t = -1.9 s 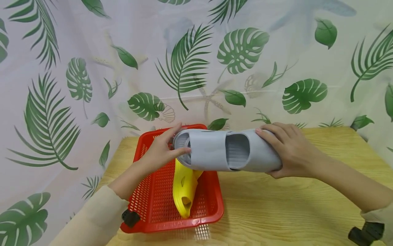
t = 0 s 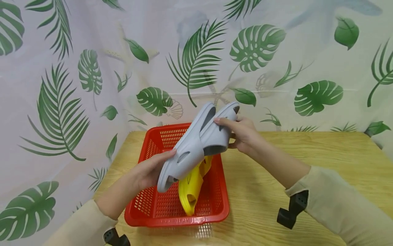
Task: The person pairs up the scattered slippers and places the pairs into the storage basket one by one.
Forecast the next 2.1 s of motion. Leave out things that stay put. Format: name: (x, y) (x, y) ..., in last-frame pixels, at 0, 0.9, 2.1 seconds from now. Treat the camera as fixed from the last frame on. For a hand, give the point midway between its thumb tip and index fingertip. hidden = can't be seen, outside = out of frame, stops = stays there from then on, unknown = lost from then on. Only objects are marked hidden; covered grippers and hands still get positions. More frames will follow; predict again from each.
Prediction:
pair of gray slippers: (198, 144) (175, 158) (161, 162)
left hand: (189, 151) (163, 182) (159, 193)
right hand: (223, 120) (196, 122) (179, 135)

